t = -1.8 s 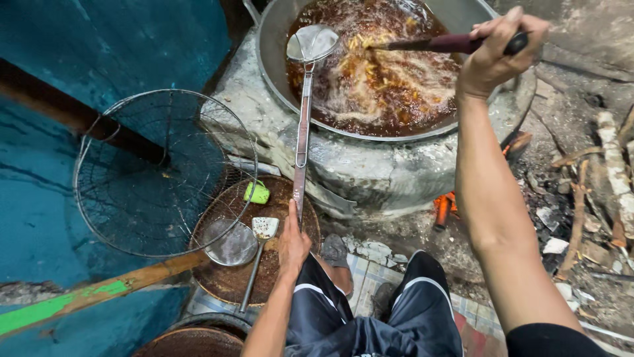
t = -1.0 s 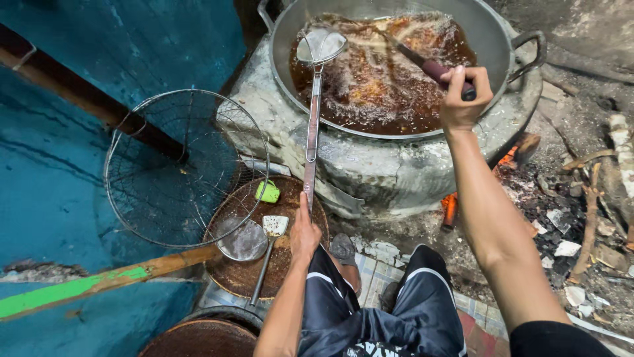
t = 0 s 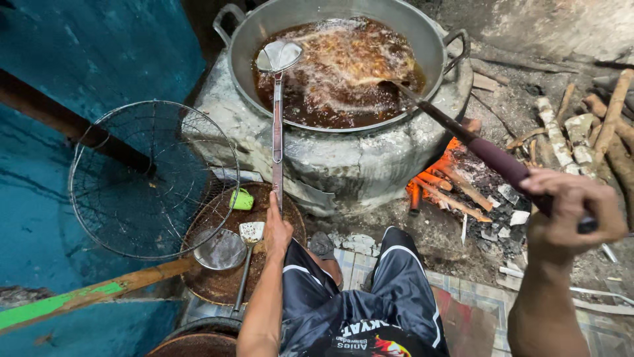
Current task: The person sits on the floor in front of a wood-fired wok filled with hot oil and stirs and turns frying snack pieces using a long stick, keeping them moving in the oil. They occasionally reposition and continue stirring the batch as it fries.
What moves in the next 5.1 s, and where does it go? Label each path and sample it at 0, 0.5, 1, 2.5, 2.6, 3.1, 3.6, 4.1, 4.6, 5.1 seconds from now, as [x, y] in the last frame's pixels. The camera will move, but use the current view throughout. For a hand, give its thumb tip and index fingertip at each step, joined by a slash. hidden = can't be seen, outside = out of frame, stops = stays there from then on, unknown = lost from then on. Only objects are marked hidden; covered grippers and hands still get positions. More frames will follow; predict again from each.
long spatula with maroon handle: [462, 134] [435, 148] [383, 120] [392, 135] [397, 143] [442, 162] [461, 146] [408, 139] [341, 113] [360, 82]
right hand: [576, 183]/[560, 195] [548, 200]/[546, 197] [421, 156]/[426, 159] [498, 164]/[486, 167] [509, 175]/[496, 181] [617, 210]/[599, 221] outside/[624, 197] [545, 166]/[527, 172] [367, 142]/[370, 144] [395, 96]/[396, 105]

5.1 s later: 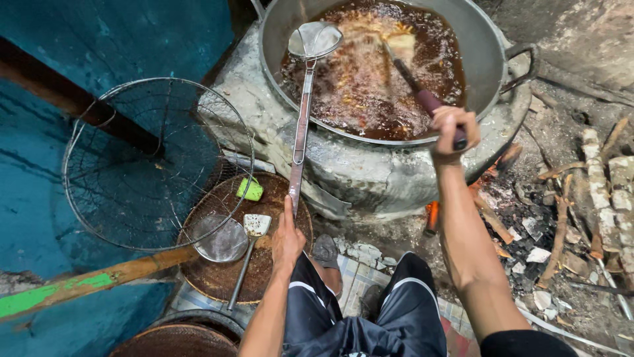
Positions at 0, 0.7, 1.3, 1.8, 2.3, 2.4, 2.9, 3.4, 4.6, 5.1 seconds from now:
long spatula with maroon handle: [413, 84] [480, 132] [525, 150] [556, 144] [532, 141] [522, 138] [457, 142] [409, 112] [431, 133] [417, 157]
right hand: [452, 110]/[450, 120] [591, 150]/[577, 163] outside outside outside outside [600, 204]/[586, 204] [451, 160]/[444, 157] [536, 184]/[517, 184] [545, 231]/[526, 233]

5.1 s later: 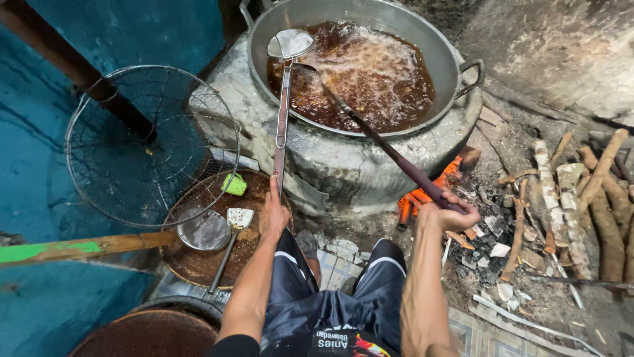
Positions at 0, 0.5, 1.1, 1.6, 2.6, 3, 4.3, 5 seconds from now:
long spatula with maroon handle: [381, 144] [435, 168] [471, 135] [407, 114] [398, 84] [424, 103] [456, 121] [372, 98]
left hand: [284, 203]/[270, 164] [279, 206]/[267, 168] [278, 207]/[267, 168] [280, 210]/[266, 173] [279, 207]/[267, 169] [281, 206]/[268, 167] [278, 211]/[265, 175] [277, 214]/[264, 179]
right hand: [484, 203]/[470, 205] [587, 219]/[565, 224] outside/[616, 162] [483, 138]/[469, 144] [417, 97]/[411, 111] [467, 108]/[455, 124] [587, 120]/[575, 132] [409, 127]/[407, 132]

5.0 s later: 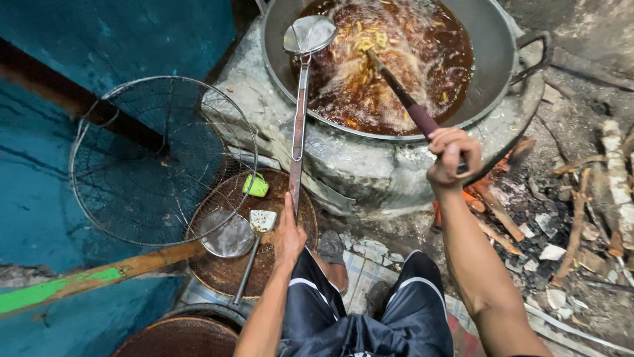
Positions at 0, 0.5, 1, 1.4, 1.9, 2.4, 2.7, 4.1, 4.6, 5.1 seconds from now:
long spatula with maroon handle: [408, 103] [419, 75] [452, 114] [484, 142] [520, 162] [459, 154] [421, 131] [451, 156] hidden hidden
long-handled metal mesh skimmer: [300, 112] [300, 112] [301, 114] [301, 118] [298, 118] [299, 115] [298, 116] [300, 151] [300, 140] [300, 130]
right hand: [456, 140]/[453, 145] [462, 106]/[455, 115] [506, 145]/[496, 156] [594, 178]/[571, 193] outside [622, 226]/[595, 222] [496, 180]/[492, 183] [478, 162]/[463, 166] unknown

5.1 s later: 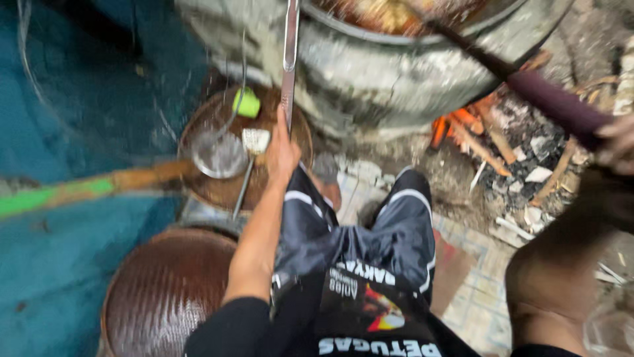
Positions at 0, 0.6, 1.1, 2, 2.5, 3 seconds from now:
long spatula with maroon handle: hidden [464, 23] outside [541, 22] [584, 82] [504, 47]
long-handled metal mesh skimmer: [292, 25] [289, 6] [291, 3] stops

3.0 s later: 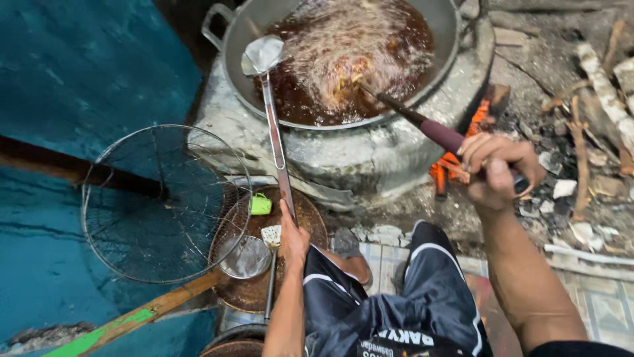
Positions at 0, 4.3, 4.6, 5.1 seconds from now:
long spatula with maroon handle: [418, 120] hidden [431, 138] [388, 121]
long-handled metal mesh skimmer: [273, 126] [286, 195] [273, 140] [269, 129]

